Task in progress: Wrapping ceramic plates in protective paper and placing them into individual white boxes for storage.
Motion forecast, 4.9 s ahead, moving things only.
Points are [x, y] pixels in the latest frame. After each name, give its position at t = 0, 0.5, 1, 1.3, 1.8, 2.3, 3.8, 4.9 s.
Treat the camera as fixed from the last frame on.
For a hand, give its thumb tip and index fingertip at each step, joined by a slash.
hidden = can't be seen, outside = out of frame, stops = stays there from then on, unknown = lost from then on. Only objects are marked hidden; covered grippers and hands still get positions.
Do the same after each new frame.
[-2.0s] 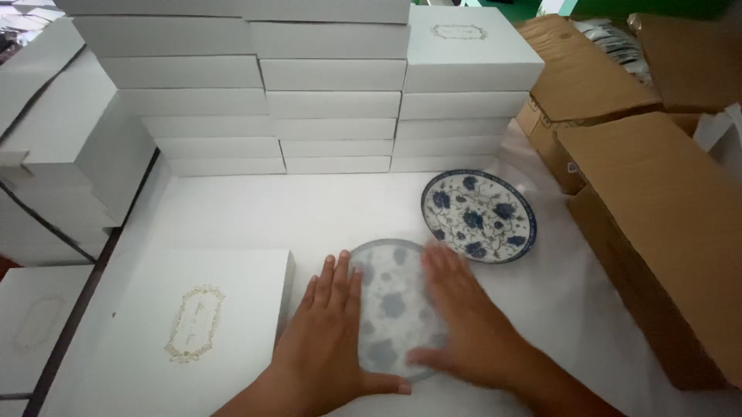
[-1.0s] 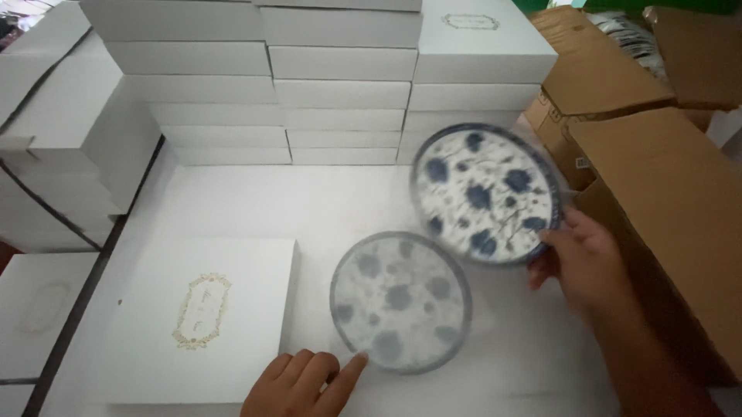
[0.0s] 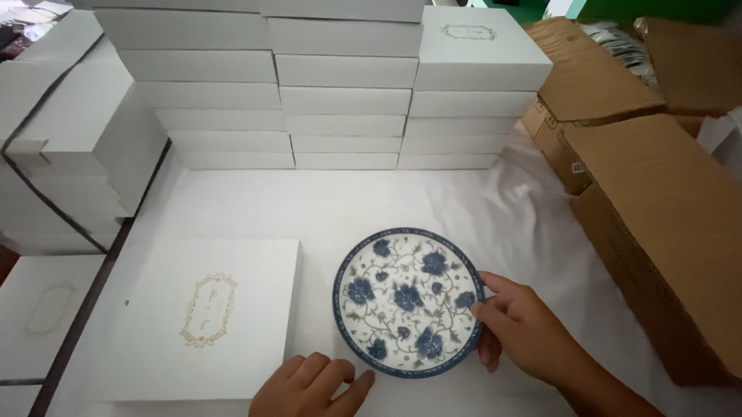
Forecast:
blue floral ceramic plate: [408, 301] [404, 306] [407, 301] [450, 247] [459, 238] stops
white box with gold emblem: [210, 312] [210, 312] [210, 312] [210, 312] [210, 312] [227, 299] [331, 415] outside
left hand: [377, 399]/[371, 372] [386, 396]/[374, 372] outside/[379, 364] [373, 396]/[380, 386] [181, 332]/[143, 280] [241, 377]/[182, 284] [289, 399]/[286, 357] [311, 413]/[314, 349]
right hand: [471, 305]/[461, 277] [455, 298]/[467, 259] [445, 284]/[439, 275] [488, 250]/[483, 236] [500, 223]/[536, 222] [276, 390]/[316, 292] [401, 406]/[396, 359] [392, 357]/[386, 342]

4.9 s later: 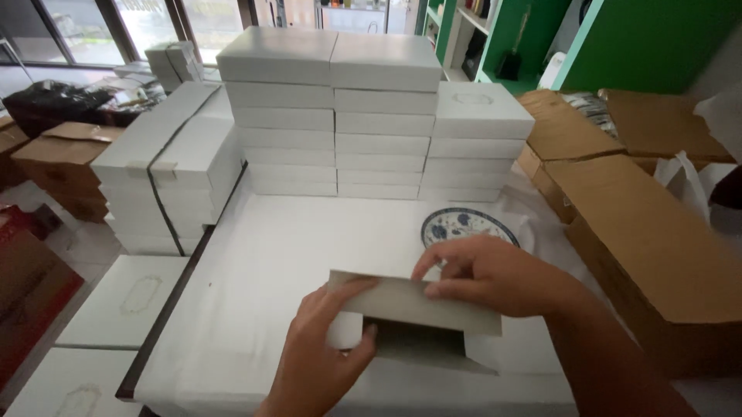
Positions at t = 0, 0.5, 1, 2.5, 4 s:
blue floral ceramic plate: [468, 227] [468, 227] [468, 227] [483, 258] [497, 298]
white box with gold emblem: [412, 320] [428, 306] [421, 303] [372, 243] [403, 281]
right hand: [426, 292]/[420, 288] [477, 296]/[527, 230] [493, 289]/[498, 253] [536, 274]/[528, 275] [506, 306]/[515, 315]

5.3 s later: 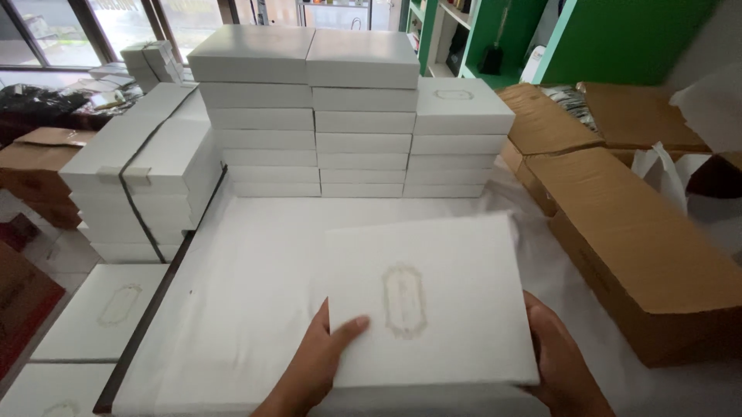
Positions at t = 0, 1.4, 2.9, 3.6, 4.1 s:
white box with gold emblem: [427, 303] [388, 251] [387, 266] stops
left hand: [363, 316]/[362, 294] [340, 269]/[309, 212] [336, 279]/[312, 256] [312, 263]/[312, 265] [311, 274]/[317, 261]
right hand: [512, 309]/[481, 290] [407, 273]/[425, 252] [453, 260]/[454, 257] [453, 273]/[445, 264] [457, 269]/[446, 261]

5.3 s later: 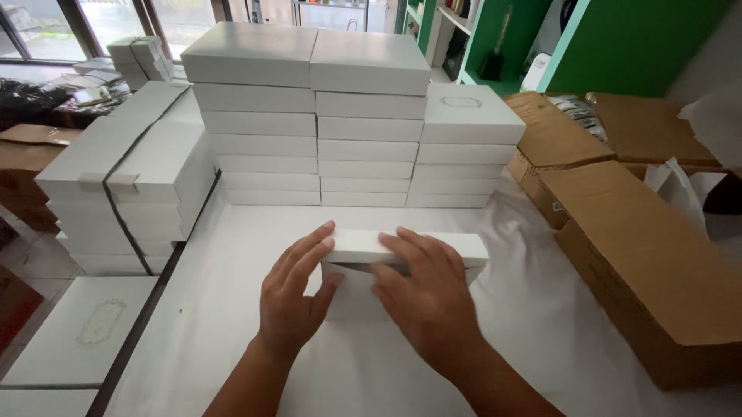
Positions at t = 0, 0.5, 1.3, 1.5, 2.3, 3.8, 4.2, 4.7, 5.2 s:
white box with gold emblem: [388, 269] [393, 270] [387, 276] [385, 275] [396, 276] [423, 307] [516, 139] [510, 64] [483, 87]
left hand: [335, 268]/[330, 238] [322, 267]/[320, 252] [332, 267]/[338, 251] [332, 266]/[338, 254] [332, 267]/[346, 263] [382, 348]/[337, 284] [349, 247]/[354, 231] [343, 246]/[337, 235] [351, 254]/[339, 238]
right hand: [381, 280]/[379, 274] [367, 273]/[357, 275] [410, 269]/[416, 253] [424, 268]/[421, 257] [447, 272]/[448, 269] [470, 369]/[472, 333] [574, 201]/[568, 181] [549, 59]/[562, 75] [515, 78]/[513, 99]

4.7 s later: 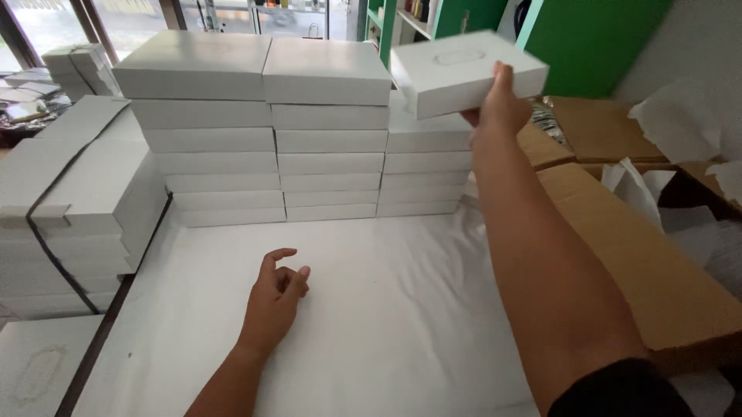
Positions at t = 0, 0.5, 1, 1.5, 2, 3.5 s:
white box with gold emblem: [466, 72] [441, 95] [438, 101] [431, 97] [431, 97] hidden
left hand: [305, 270]/[299, 257] [315, 277]/[302, 260] [316, 281]/[307, 269] [317, 285]/[313, 274] [294, 279]/[290, 281] outside
right hand: [502, 69]/[515, 84] [470, 88]/[471, 107] [460, 102]/[463, 127] [396, 128]/[410, 103] [340, 214]/[354, 180] [320, 304]/[321, 295]

